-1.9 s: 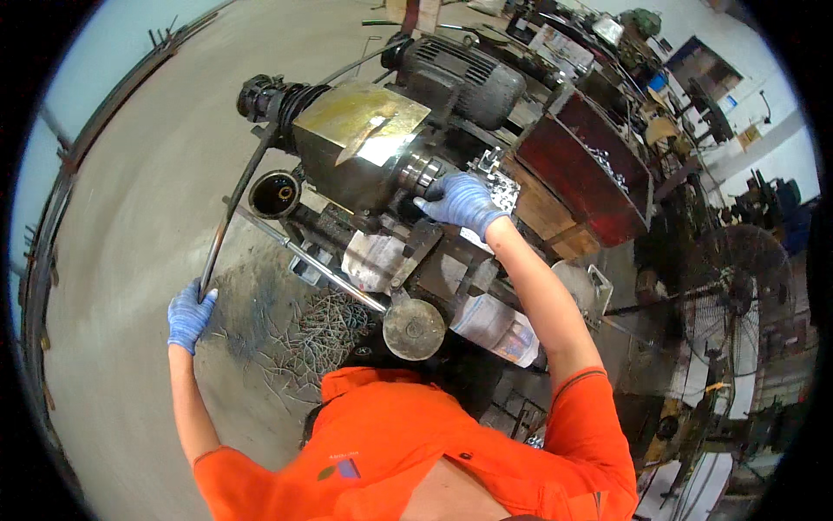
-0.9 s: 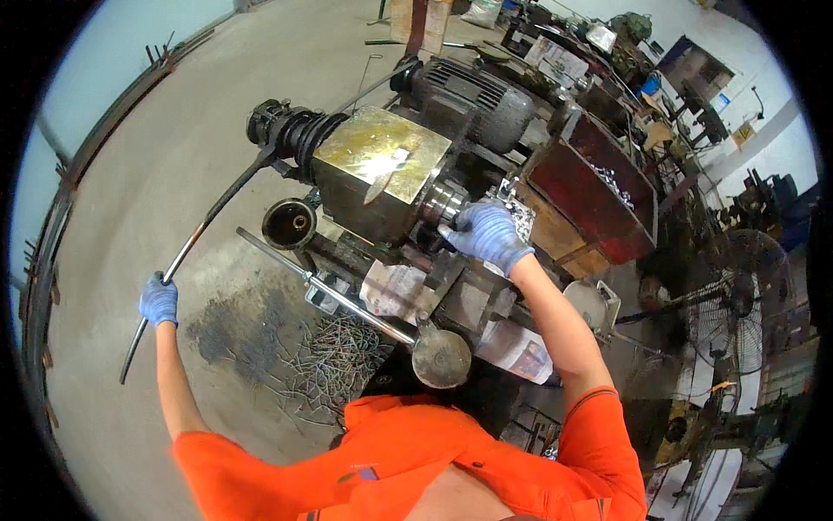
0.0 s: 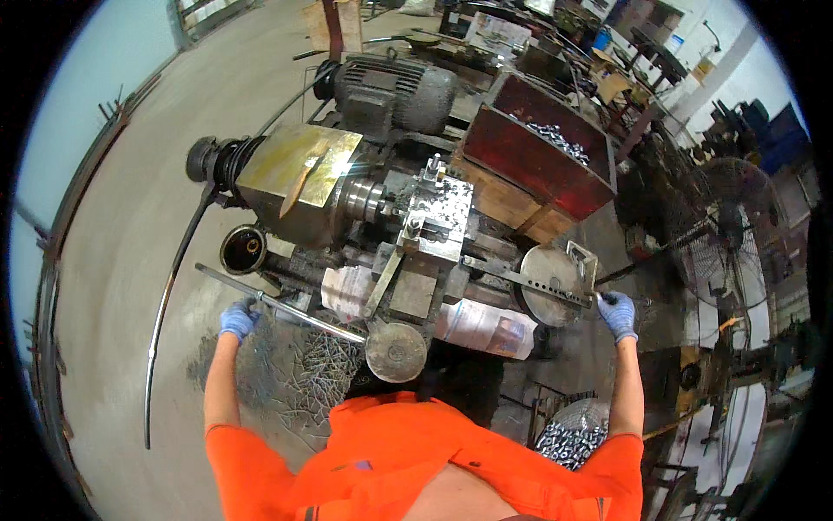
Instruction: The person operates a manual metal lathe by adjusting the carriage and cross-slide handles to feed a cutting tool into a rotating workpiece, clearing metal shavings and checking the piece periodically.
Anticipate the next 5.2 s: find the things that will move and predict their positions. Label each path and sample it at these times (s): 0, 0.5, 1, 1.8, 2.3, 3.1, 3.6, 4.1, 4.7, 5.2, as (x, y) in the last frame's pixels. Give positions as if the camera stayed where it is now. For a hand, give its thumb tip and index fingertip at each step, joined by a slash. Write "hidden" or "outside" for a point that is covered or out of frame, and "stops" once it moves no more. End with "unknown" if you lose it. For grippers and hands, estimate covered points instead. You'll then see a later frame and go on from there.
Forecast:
steel carriage feed lever with disc: (622, 310) (613, 313) (596, 370) (591, 371) stops
left hand: (256, 311)/(248, 301) (219, 278)/(226, 284) (235, 272)/(239, 276) (237, 271)/(242, 274) stops
right hand: (597, 296)/(605, 294) (603, 312)/(612, 311) (608, 420)/(614, 423) (600, 430)/(607, 433) (600, 430)/(606, 432) (596, 430)/(605, 433) (597, 434)/(604, 437) stops

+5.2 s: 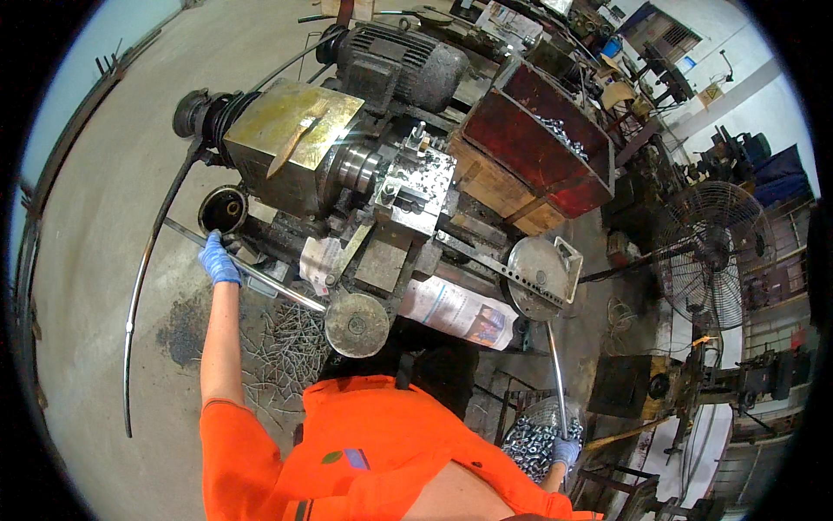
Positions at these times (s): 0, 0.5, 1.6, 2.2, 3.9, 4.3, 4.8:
steel carriage feed lever with disc: (557, 371) (557, 372) (555, 374) (553, 377) (600, 321) stops
left hand: (216, 228)/(223, 232) (217, 228)/(222, 231) (215, 229)/(221, 232) (215, 228)/(221, 231) (206, 248)/(218, 251) (268, 266)/(255, 270) (268, 276)/(259, 272)
right hand: (558, 436)/(566, 442) (557, 439)/(567, 445) (552, 444)/(560, 447) (549, 445)/(559, 449) (570, 324)/(591, 317) (519, 381)/(527, 385) (549, 342)/(555, 345)

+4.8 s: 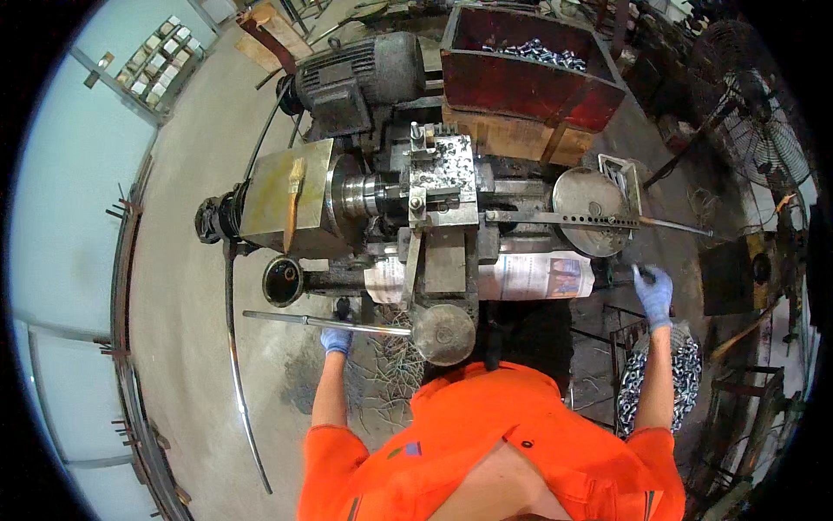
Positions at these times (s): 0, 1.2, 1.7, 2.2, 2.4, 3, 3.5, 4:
long curved steel clamping lever: (230, 332) (264, 333) (260, 328) (250, 343) stops
wooden-handled paintbrush: (293, 203) (293, 203) (293, 203) (293, 203) (298, 199) (396, 212) (306, 195) (297, 199)
small shiny metal workpiece: (393, 193) hidden (426, 158) (505, 244) (531, 276) (557, 298) (571, 307) (636, 342)
left hand: (356, 310)/(347, 309) (278, 359)/(273, 370) (276, 349)/(266, 355) (282, 255)/(254, 243) (309, 225)/(283, 212) (398, 236)/(393, 222) (308, 224)/(297, 207) (266, 248)/(256, 236)
right hand: (638, 274)/(646, 273) (379, 215)/(397, 198) (425, 155)/(459, 154) (505, 188)/(509, 165) (521, 285)/(524, 270) (544, 305)/(548, 293) (565, 312)/(572, 303) (639, 337)/(641, 344)

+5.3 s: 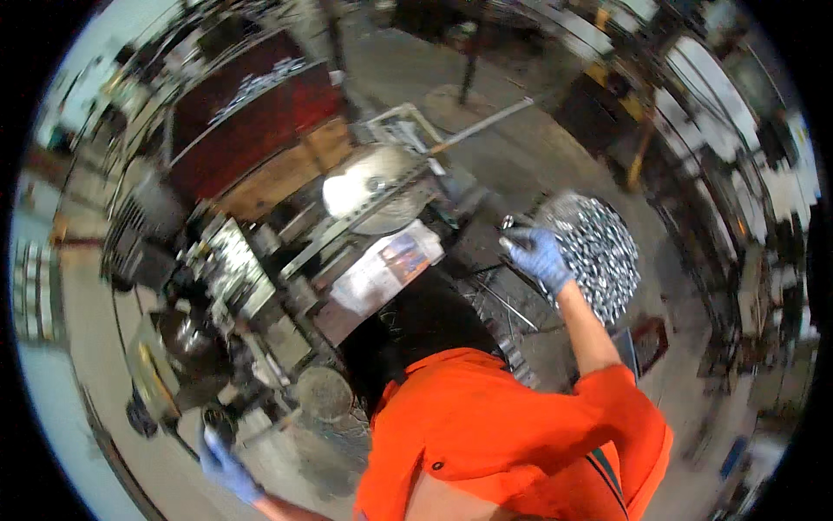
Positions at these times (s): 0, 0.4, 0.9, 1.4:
small shiny metal workpiece: (509, 224) (324, 326) (296, 349) (217, 338)
left hand: (211, 433)/(203, 422) (330, 331)/(321, 321) (291, 350)/(306, 348) (210, 457)/(209, 449)
right hand: (501, 245)/(505, 235) (351, 361)/(331, 342) (314, 384)/(303, 375) (238, 360)/(232, 337)

